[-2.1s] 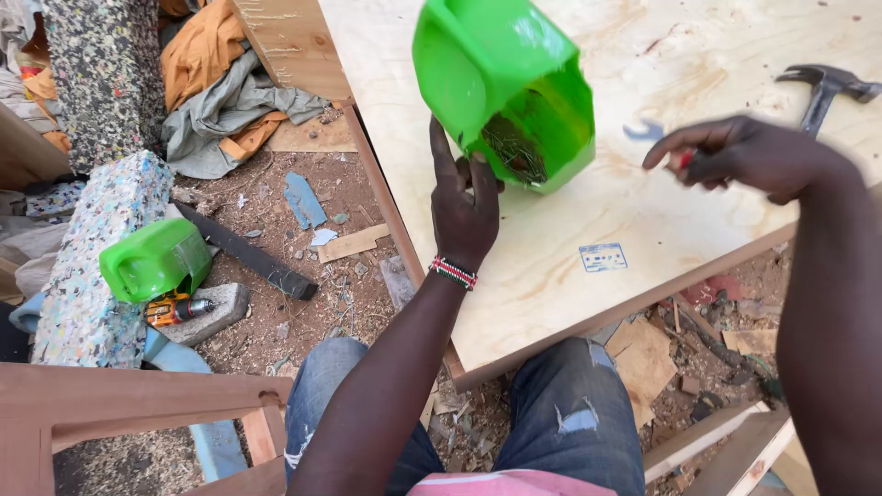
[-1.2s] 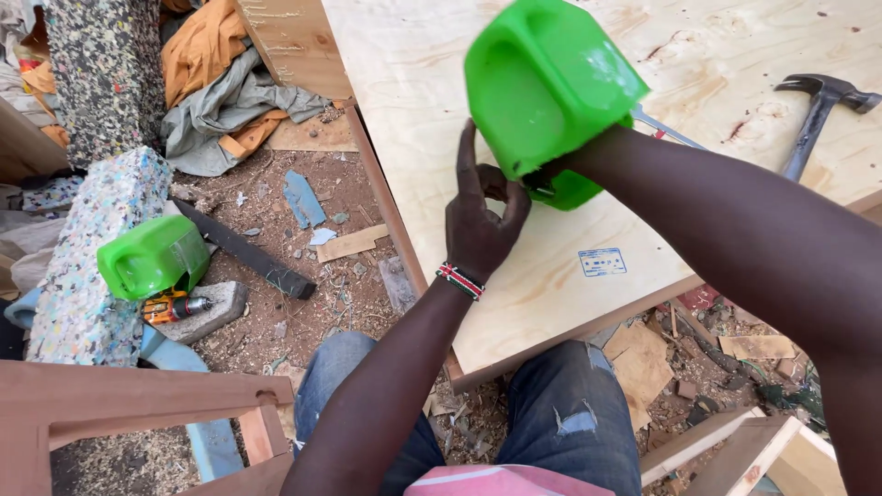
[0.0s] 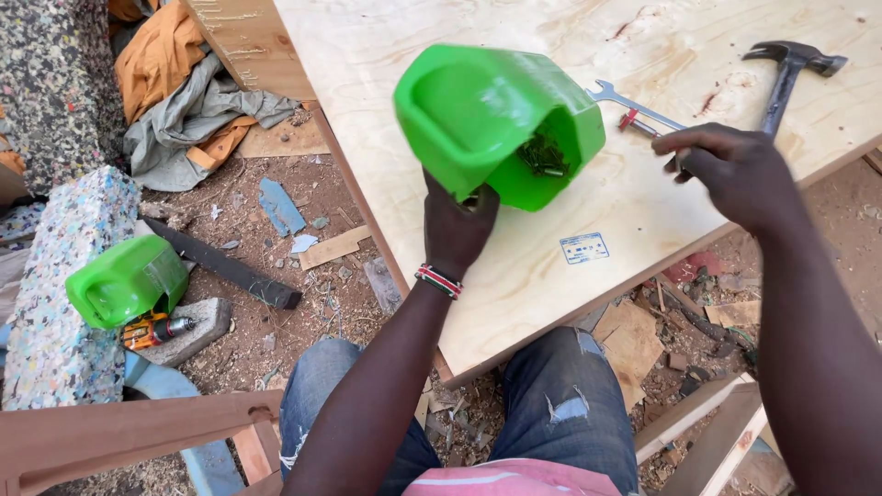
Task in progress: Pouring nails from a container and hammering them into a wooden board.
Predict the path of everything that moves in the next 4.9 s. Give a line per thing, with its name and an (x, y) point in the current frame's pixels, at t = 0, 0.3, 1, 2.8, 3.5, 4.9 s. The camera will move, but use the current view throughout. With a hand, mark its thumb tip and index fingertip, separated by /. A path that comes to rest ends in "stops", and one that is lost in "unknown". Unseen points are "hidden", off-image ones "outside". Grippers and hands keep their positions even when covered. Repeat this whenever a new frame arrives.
green cut-open plastic jug: (499, 121) (506, 124) (551, 119) (644, 85) (505, 77) (501, 77)
small red router bit: (678, 163) hidden hidden (708, 122) stops
pile of nails: (542, 154) hidden hidden (567, 171) stops
left hand: (489, 184)/(447, 150) (469, 199)/(477, 195) (480, 185)/(458, 149) (490, 202)/(493, 181) (475, 161)/(404, 128) (506, 149)/(435, 106)
right hand: (686, 156)/(658, 150) (698, 123)/(673, 118) (652, 114)/(616, 75) (711, 68)/(750, 22) (523, 113)/(489, 99) (594, 149)/(580, 146)

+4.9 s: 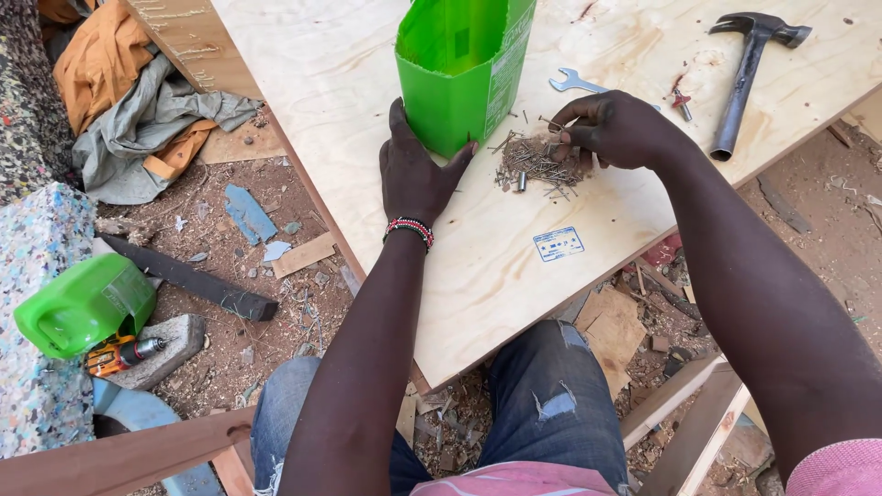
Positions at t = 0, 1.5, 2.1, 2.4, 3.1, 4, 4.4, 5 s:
left hand: (476, 145)/(398, 102) (456, 139)/(395, 104) (469, 145)/(396, 102) (467, 146)/(400, 106) (459, 144)/(402, 109) stops
right hand: (567, 140)/(553, 137) (520, 103)/(526, 102) (491, 35)/(494, 38) (479, 41)/(443, 25) (507, 145)/(504, 145) (538, 147)/(532, 149) (584, 110)/(574, 102) (550, 146)/(543, 142)

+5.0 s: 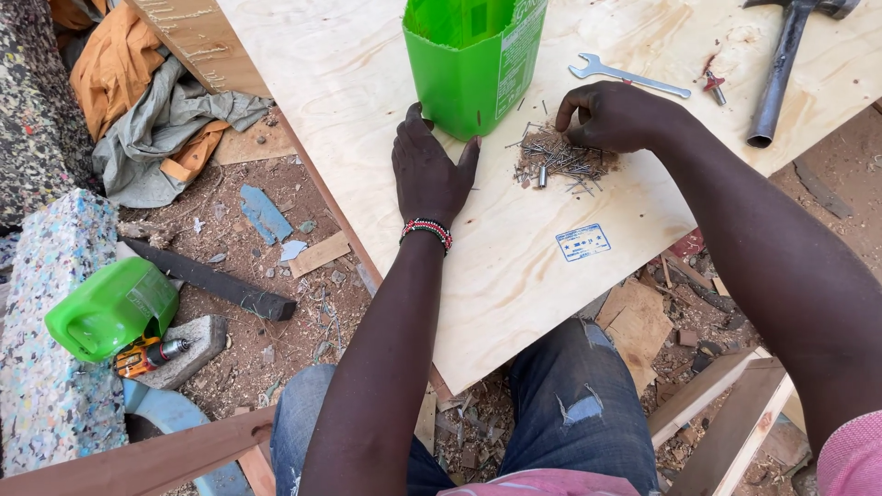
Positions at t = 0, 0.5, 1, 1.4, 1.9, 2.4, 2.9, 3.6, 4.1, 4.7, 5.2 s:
right hand: (571, 137)/(563, 133) (600, 113)/(596, 119) (578, 156)/(568, 149) (558, 158)/(568, 157) (569, 180)/(558, 155) (564, 159)/(565, 156) (588, 113)/(576, 117) (441, 0)/(453, 20) unknown

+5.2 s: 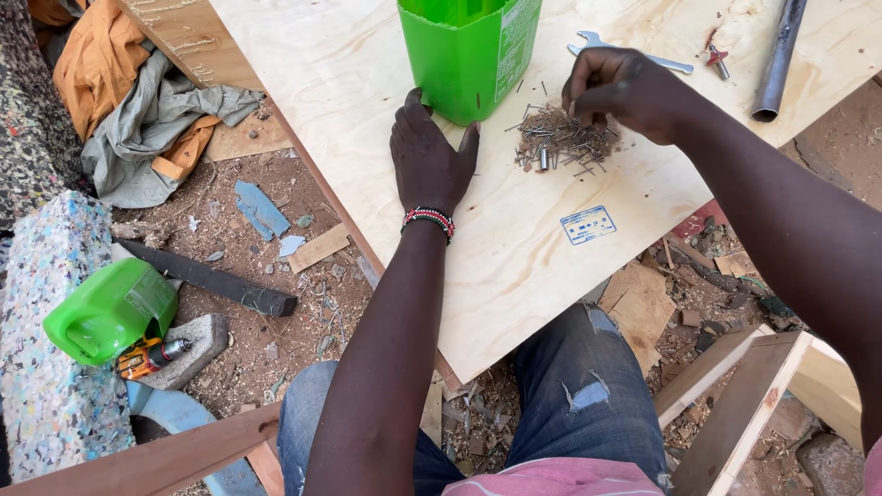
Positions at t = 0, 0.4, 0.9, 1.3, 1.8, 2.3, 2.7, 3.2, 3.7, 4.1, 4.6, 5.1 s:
left hand: (473, 124)/(418, 91) (517, 162)/(519, 131) (518, 159)/(516, 150) (517, 153)/(504, 153) (498, 136)/(494, 133) (485, 142)/(493, 132) (530, 165)/(535, 143) (529, 162)/(520, 161) (470, 105)/(461, 121) (443, 106)/(441, 113) (462, 128)/(479, 133) (500, 153)/(497, 156)
right hand: (577, 114)/(580, 104) (606, 106)/(596, 100) (586, 134)/(577, 132) (593, 141)/(596, 139) (600, 129)/(583, 127) (594, 145)/(603, 141) (604, 145)/(605, 145) (607, 128)/(608, 111) (611, 101)/(597, 108) (571, 142)/(565, 143) (645, 96)/(641, 91) (622, 161)/(603, 158)

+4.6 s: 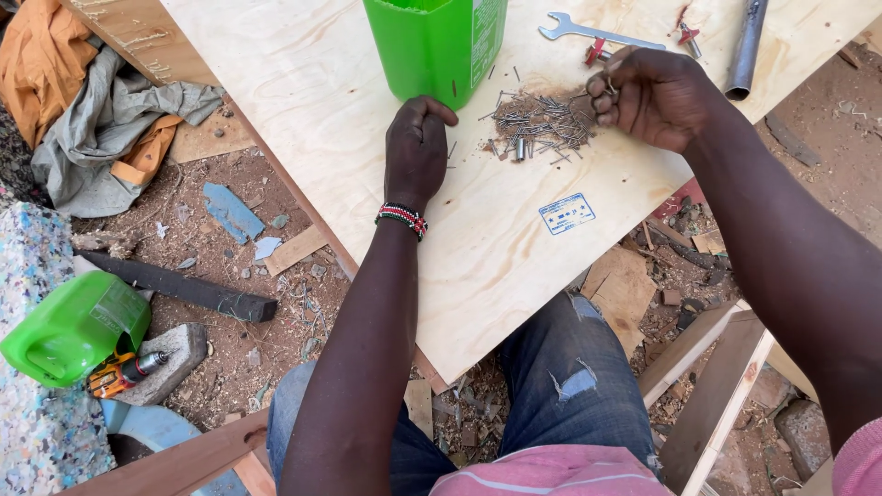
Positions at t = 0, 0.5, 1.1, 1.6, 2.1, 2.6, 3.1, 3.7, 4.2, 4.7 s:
silver spanner: (602, 34) (602, 34) (602, 34) (602, 34) (602, 34) (602, 34) (602, 34) (602, 34) (575, 32) (595, 20)
large red boring bit with steel shank: (601, 54) (601, 54) (601, 54) (601, 54) (601, 54) (601, 54) (601, 54) (601, 54) (588, 43) (605, 11)
short steel sleeve: (520, 149) (520, 149) (520, 149) (521, 152) (490, 137) (514, 157) hidden hidden hidden hidden
left hand: (431, 119)/(449, 124) (471, 144)/(468, 148) (479, 146)/(474, 145) (519, 161)/(517, 136) (503, 151)/(486, 126) (518, 166)/(523, 137) (421, 106)/(418, 92) (425, 108)/(420, 105) (428, 109)/(426, 108) (430, 111)/(405, 95)
right hand: (616, 79)/(612, 74) (596, 147)/(578, 144) (579, 148)/(576, 145) (616, 94)/(610, 99) (501, 107)/(455, 160) (496, 119)/(490, 138) outside (466, 7)/(462, 12) (593, 57)/(609, 27) (612, 42)/(614, 54)

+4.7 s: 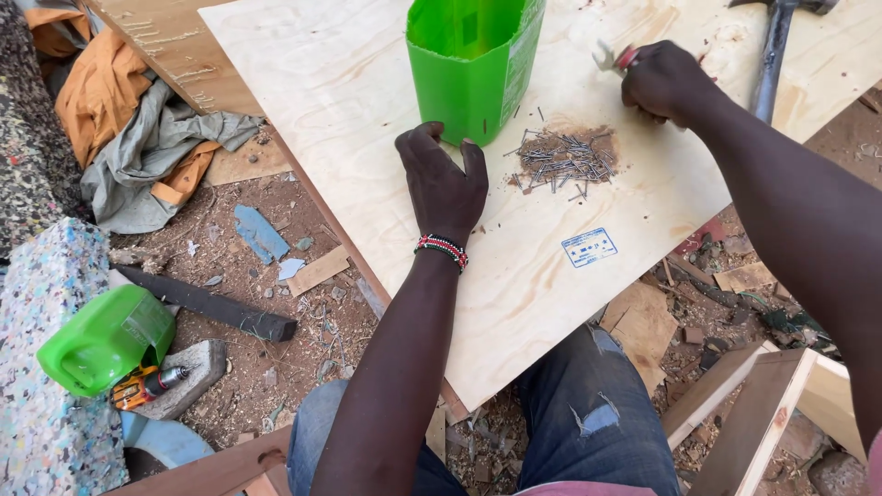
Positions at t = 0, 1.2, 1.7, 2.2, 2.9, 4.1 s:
pile of nails: (565, 158) (565, 158) (565, 158) (565, 158) (541, 174) (554, 155)
left hand: (464, 145)/(442, 130) (476, 159)/(423, 116) (456, 169)/(436, 123) (493, 172)/(498, 153) (502, 171)/(497, 168) (485, 174)/(509, 160)
right hand: (637, 85)/(638, 96) (681, 72)/(718, 71) unknown

